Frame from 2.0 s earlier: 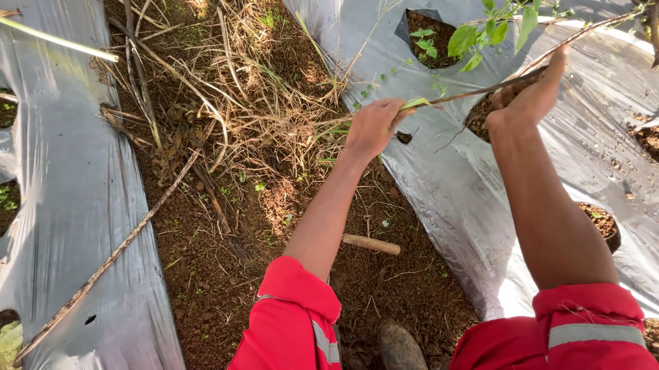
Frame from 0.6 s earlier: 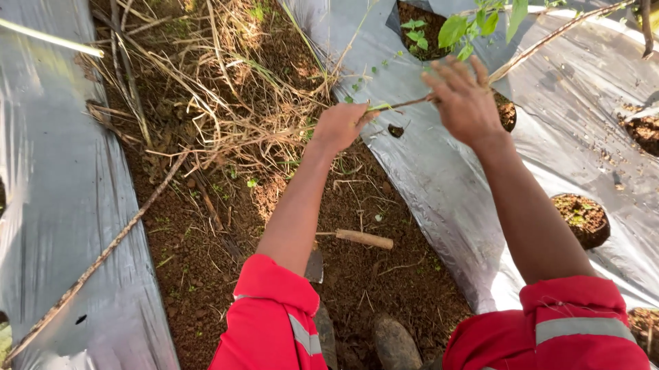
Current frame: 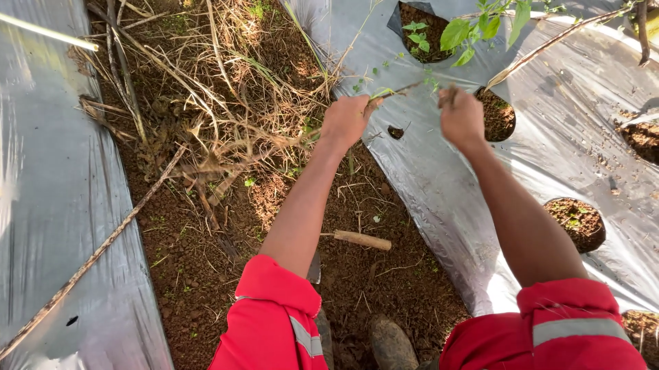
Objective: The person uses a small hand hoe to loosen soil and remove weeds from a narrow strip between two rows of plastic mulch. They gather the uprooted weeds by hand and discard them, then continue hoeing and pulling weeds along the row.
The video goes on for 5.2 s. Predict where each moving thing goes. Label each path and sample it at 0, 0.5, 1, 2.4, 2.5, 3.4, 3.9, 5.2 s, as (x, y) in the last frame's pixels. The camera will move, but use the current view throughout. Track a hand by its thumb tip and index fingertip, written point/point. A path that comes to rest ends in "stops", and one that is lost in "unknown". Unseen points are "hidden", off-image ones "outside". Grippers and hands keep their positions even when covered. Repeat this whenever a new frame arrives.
bundle of weeds and dry stems: (377, 100) (388, 111) (377, 114) (377, 121) (379, 123) (405, 105) (396, 104) (480, 91)
left hand: (381, 102)/(365, 118) (386, 114)/(375, 127) (371, 118)/(362, 118) (370, 126)/(361, 125) (374, 127)/(365, 125) (389, 86)/(392, 100) (380, 33)/(396, 50) outside
right hand: (440, 98)/(439, 104) (426, 108)/(422, 101) (422, 116)/(418, 106) (420, 120)/(418, 117) (408, 127)/(405, 119) (404, 92)/(399, 89) (386, 108)/(387, 111) (494, 59)/(491, 63)

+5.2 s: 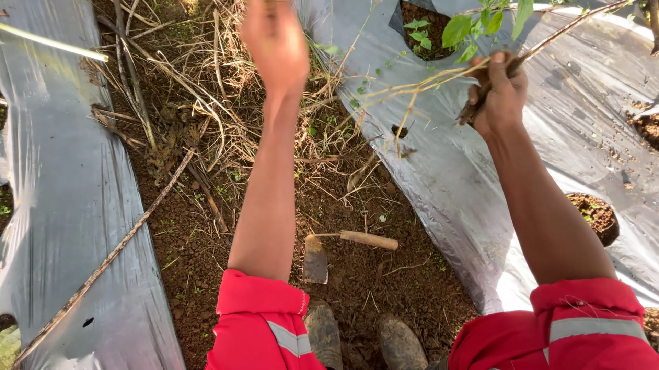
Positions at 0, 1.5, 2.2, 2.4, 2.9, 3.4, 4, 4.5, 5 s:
bundle of weeds and dry stems: (482, 87) (395, 117) (421, 101) (419, 104) (445, 95) (439, 97) (404, 117) (401, 126) (400, 110)
left hand: outside (383, 124)/(373, 127) (389, 123)/(387, 112) (399, 124)/(398, 113) (385, 103)/(392, 120) (400, 116)/(406, 131) (389, 119)/(383, 145) (393, 125)/(380, 145) (392, 114)/(390, 113)
right hand: (496, 54)/(493, 58) (414, 120)/(411, 112) (425, 88)/(432, 96) (401, 106)/(408, 103) (430, 88)/(432, 91) (429, 90)/(434, 94) (419, 120)/(416, 109) (403, 135)/(404, 131) (405, 114)/(406, 110)

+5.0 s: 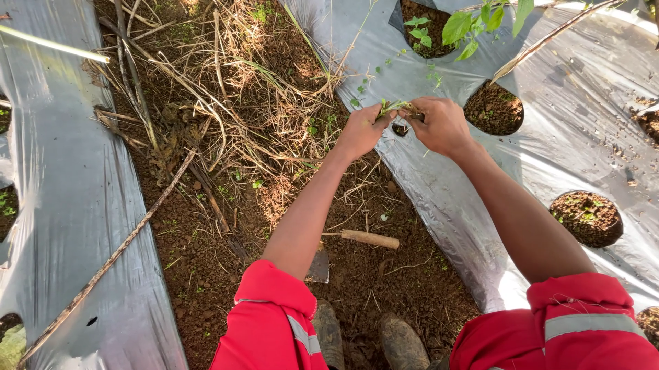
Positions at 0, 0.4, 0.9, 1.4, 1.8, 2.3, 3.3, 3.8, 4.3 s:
bundle of weeds and dry stems: (399, 108) (414, 99) (406, 108) (403, 135) (359, 101) (306, 134) (301, 140) (328, 135) (333, 139)
left hand: (392, 112)/(389, 110) (401, 102)/(403, 106) (402, 100)/(385, 98) (397, 102)/(399, 98) (373, 89)/(375, 106) (323, 132)/(319, 147) (312, 131)/(319, 151) (346, 132)/(347, 147) (349, 137)/(341, 153)
right hand: (405, 112)/(406, 108) (417, 86)/(414, 106) (407, 91)/(398, 97) (402, 86)/(396, 104) (403, 118)/(395, 128) (377, 216)/(370, 207) (366, 182)/(359, 175) (379, 147)/(374, 142) (363, 174)/(368, 148)

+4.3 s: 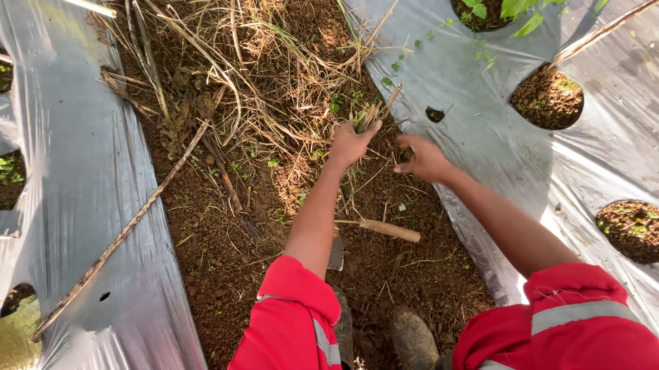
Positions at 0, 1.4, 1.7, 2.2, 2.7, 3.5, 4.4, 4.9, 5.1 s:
bundle of weeds and dry stems: (360, 125) (332, 123) (351, 114) (390, 112) (385, 115) (321, 131) (326, 64) (402, 41) (363, 63)
long dry stalk: (393, 98) (393, 98) (393, 98) (393, 98) (393, 98) (393, 98) (401, 48) outside (499, 15)
left hand: (378, 124)/(367, 141) (346, 113)/(350, 135) (364, 106)/(360, 130) (404, 101)/(403, 123) (400, 104)/(398, 106) (342, 122)/(330, 144) (340, 48)/(357, 50) (416, 62)/(410, 29) (361, 74)/(366, 57)
right hand: (389, 166)/(397, 137) (392, 150)/(389, 145) (412, 132)/(411, 123) (415, 124)/(411, 112) (406, 132)/(407, 114) (379, 143)/(375, 129) (415, 122)/(414, 126) (470, 90)/(497, 53) (515, 87)/(565, 42)

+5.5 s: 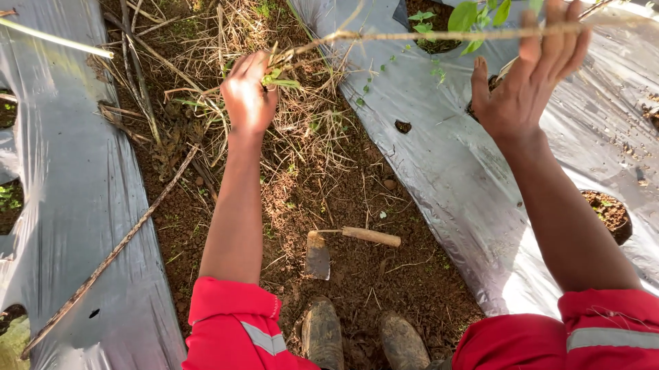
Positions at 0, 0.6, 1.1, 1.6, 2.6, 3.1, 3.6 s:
bundle of weeds and dry stems: (272, 78) (285, 113) (310, 129) (318, 129) (342, 121) (363, 114) (373, 114)
long dry stalk: (432, 36) (396, 103) (416, 122) (399, 117) (395, 112) (410, 102) (419, 96)
left hand: (260, 82)/(271, 55) (270, 122)/(287, 104) (298, 134)/(314, 126) (315, 139)/(322, 117) (341, 129)/(348, 111) (358, 115)/(360, 111) (370, 122)/(376, 108)
right hand: (476, 57)/(511, 34) (475, 111)/(481, 114) (544, 70)/(525, 72) (443, 124)/(441, 124) (424, 124)/(425, 123) (426, 113)/(433, 131) (434, 100)/(425, 96)

